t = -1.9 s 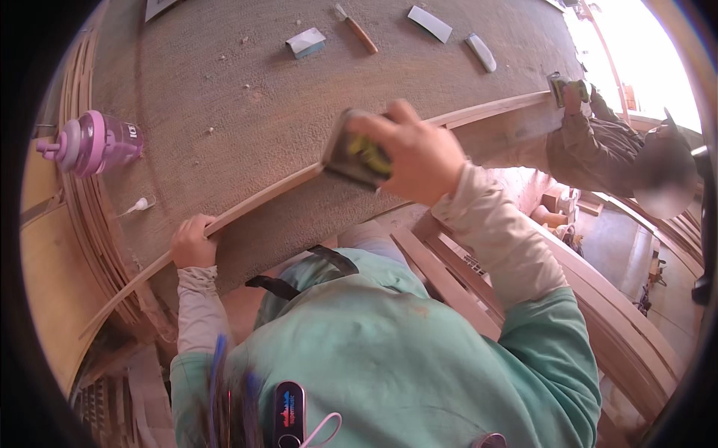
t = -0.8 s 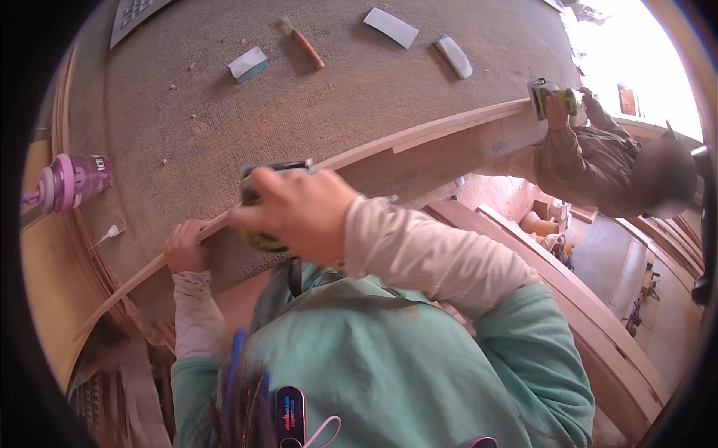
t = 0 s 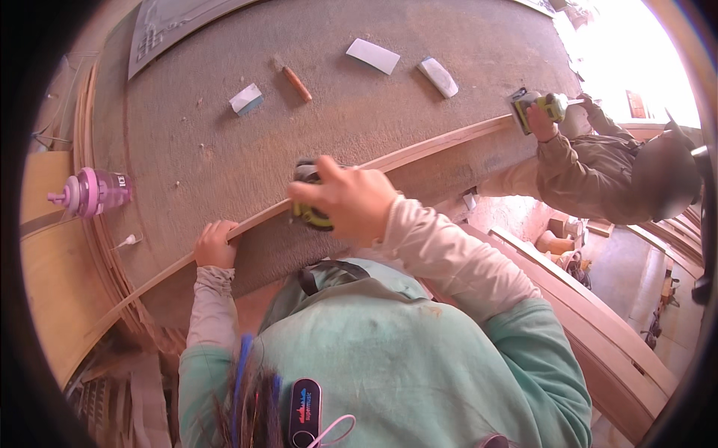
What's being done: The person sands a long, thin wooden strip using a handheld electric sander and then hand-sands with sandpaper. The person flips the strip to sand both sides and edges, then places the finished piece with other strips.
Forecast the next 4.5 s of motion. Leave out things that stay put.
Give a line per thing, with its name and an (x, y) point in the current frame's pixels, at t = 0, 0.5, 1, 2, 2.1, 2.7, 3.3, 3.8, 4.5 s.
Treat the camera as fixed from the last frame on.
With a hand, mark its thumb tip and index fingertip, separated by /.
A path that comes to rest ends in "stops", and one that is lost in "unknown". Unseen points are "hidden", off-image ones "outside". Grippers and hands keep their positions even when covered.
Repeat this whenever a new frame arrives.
green and black electric sander: (315, 196) (358, 194) (326, 207) (323, 207) (322, 206) (408, 175) (417, 164) (408, 157) (352, 159)
long thin wooden strip: (365, 169) (337, 183) (326, 188) (313, 195) (313, 195) (364, 171) (377, 168) (365, 174) (355, 179)
right hand: (332, 222)/(296, 193) (385, 217)/(349, 194) (357, 223)/(319, 209) (342, 236)/(304, 217) (342, 235)/(304, 216) (427, 195)/(411, 150) (430, 184)/(420, 138) (422, 173)/(420, 127) (354, 176)/(380, 130)

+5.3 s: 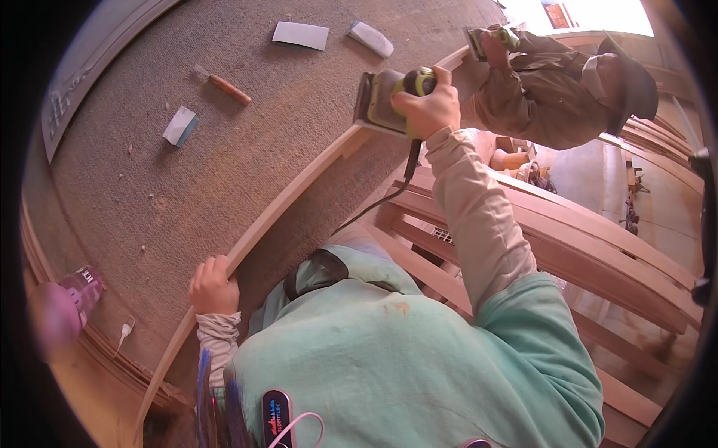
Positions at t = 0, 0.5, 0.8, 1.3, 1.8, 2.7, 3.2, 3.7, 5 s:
green and black electric sander: (390, 101) (377, 100) (348, 123) (418, 83) (374, 108) (405, 89) (400, 83) (393, 96) (373, 120)
long thin wooden strip: (342, 144) (336, 150) (317, 169) (334, 153) (317, 166) (330, 155) (327, 158) (328, 155) (319, 158)
left hand: (226, 272)/(223, 266) (225, 274)/(222, 267) (225, 276)/(223, 268) (224, 275)/(222, 266) (247, 251)/(249, 232) (262, 228)/(263, 211) stops
right hand: (394, 97)/(427, 71) (380, 104)/(414, 72) (352, 139)/(380, 94) (421, 79)/(451, 63) (382, 121)/(408, 83) (406, 101)/(432, 72) (412, 90)/(437, 62) (393, 114)/(422, 79) (373, 147)/(393, 98)

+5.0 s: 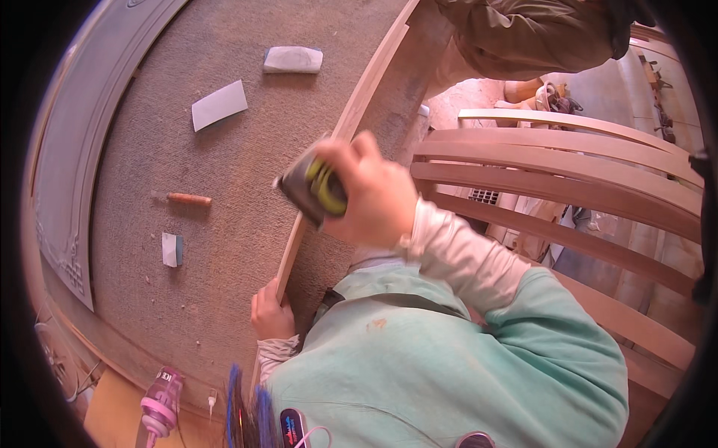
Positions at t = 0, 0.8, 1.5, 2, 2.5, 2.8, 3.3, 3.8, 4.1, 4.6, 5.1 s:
green and black electric sander: (315, 185) (304, 205) (414, 43) (310, 218) (377, 51) (386, 53) (323, 203) (407, 26) (374, 52) (357, 95) (373, 62)
long thin wooden strip: (307, 204) (318, 190) (314, 206) (317, 185) (312, 204) (313, 203) (319, 163) (315, 184) (311, 192) (309, 194) (316, 192)
left hand: (280, 293)/(277, 280) (279, 298)/(275, 282) (277, 295)/(273, 279) (280, 296)/(275, 279) (279, 297)/(274, 280) (279, 295)/(274, 280) (277, 291)/(273, 278) (277, 293)/(272, 280) (275, 301)/(271, 285) (272, 309)/(269, 287) (277, 299)/(271, 283)
right hand: (332, 210)/(324, 150) (316, 235)/(292, 194) (401, 36)/(403, 17) (319, 250)/(293, 216) (392, 26)/(406, 5) (384, 53)/(393, 23) (342, 237)/(318, 189) (411, 13)/outside (387, 62)/(390, 20) (373, 115)/(355, 66) (383, 69)/(383, 23)

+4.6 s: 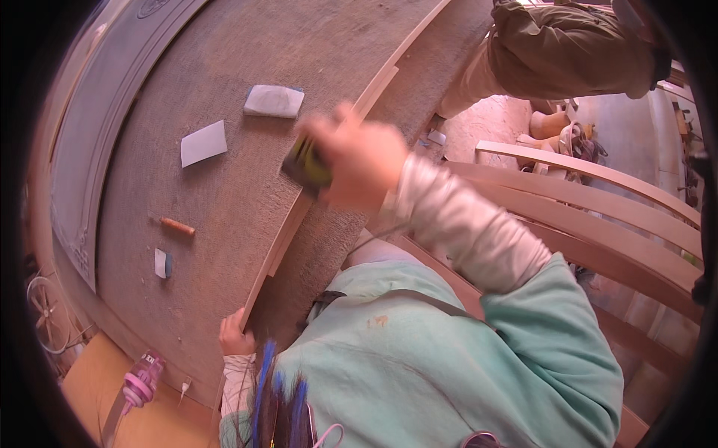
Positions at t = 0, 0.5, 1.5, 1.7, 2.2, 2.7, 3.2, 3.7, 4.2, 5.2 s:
green and black electric sander: (311, 162) (337, 120) (410, 47) (384, 68) (387, 186) (399, 216) (360, 246) (358, 260) (354, 277) (333, 219)
long thin wooden strip: (291, 227) (294, 229) (298, 213) (294, 215) (297, 204) (311, 196) (308, 207) (305, 206) (289, 216) (249, 232)
left hand: (243, 325)/(242, 308) (248, 318)/(243, 305) (245, 315)/(242, 304) (245, 319)/(242, 308) (246, 318)/(242, 304) (260, 322)/(248, 298) (265, 318)/(250, 295) (258, 316)/(249, 292) (249, 309)/(243, 292) (224, 288)/(226, 275)
right hand: (327, 183)/(311, 129) (347, 128)/(353, 71) (413, 43)/(433, 13) (384, 73)/(401, 36) (398, 217)/(396, 161) (414, 240)/(422, 192) (384, 263)/(381, 227) (388, 278)/(380, 245) (385, 291)/(367, 264) (357, 222)/(335, 190)

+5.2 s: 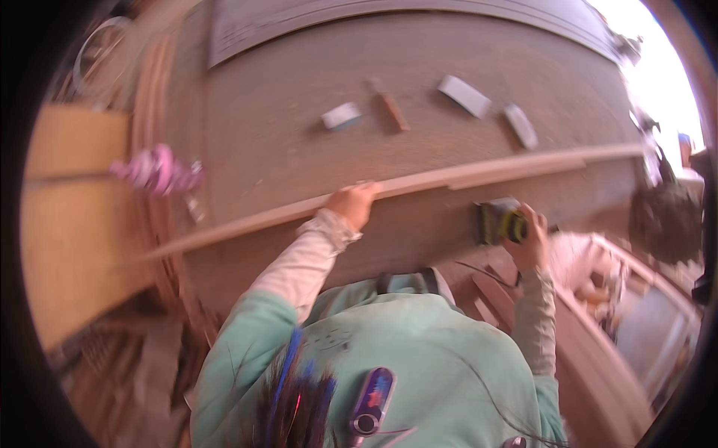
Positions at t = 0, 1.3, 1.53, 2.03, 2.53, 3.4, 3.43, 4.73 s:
long thin wooden strip: (440, 178) (426, 183) (386, 203) (397, 200) (441, 186) (439, 185) (438, 185) (367, 188)
small white glue bottle: (194, 208) (194, 208) (194, 208) (200, 221) (240, 110) stops
flat sandpaper sheet: (463, 95) (463, 95) (463, 95) (463, 95) (463, 95) (463, 95) (463, 95) (274, 200)
left hand: (366, 193)/(376, 187) (360, 206)/(364, 191) (260, 203)/(251, 195) (212, 227)/(204, 225) (251, 113)/(241, 110) (260, 233)/(259, 221) (260, 232)/(259, 220) (268, 220)/(266, 211)
right hand: (507, 239)/(519, 207) (395, 212)/(381, 176) (398, 207)/(381, 193) (405, 209)/(386, 194) (394, 207)/(381, 193) (399, 126)/(416, 96) (410, 108)/(433, 80) (282, 212)/(270, 194)

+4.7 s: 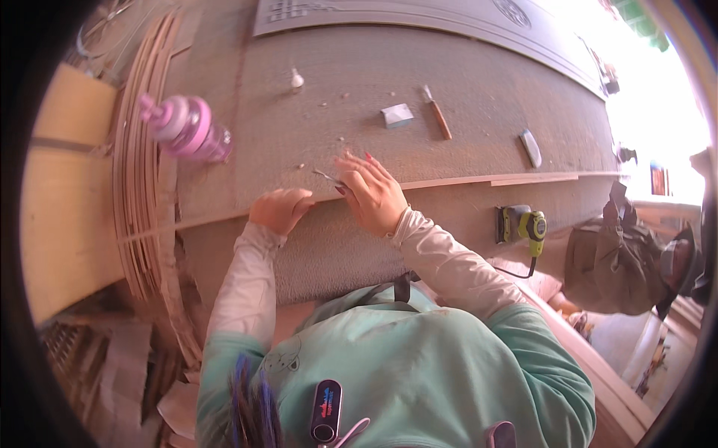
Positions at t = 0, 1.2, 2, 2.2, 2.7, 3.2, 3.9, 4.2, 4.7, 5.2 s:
long thin wooden strip: (432, 183) (359, 180) (226, 210) (197, 223) (181, 216) (172, 230) (111, 231) (109, 247) (110, 235) (110, 230)
flat sandpaper sheet: (339, 180) (357, 179) (194, 222) (157, 236) (161, 218) (163, 229) (98, 249) (94, 256) (96, 248) (97, 242)
left hand: (309, 204)/(305, 194) (161, 353)/(154, 346) (150, 303)/(145, 295) (151, 315)/(146, 308) (116, 299)/(113, 293) (105, 246)/(95, 244) (106, 241)/(100, 237) (102, 242)/(98, 239) (105, 235)/(98, 231) (105, 231)/(97, 228)
right hand: (344, 194)/(338, 173) (367, 187)/(356, 159) (216, 226)/(187, 208) (175, 238)/(148, 222) (171, 219)/(163, 209) (173, 230)/(162, 221) (102, 251)/(96, 234) (95, 253)/(88, 244) (95, 247)/(93, 226) (97, 239)/(96, 226)

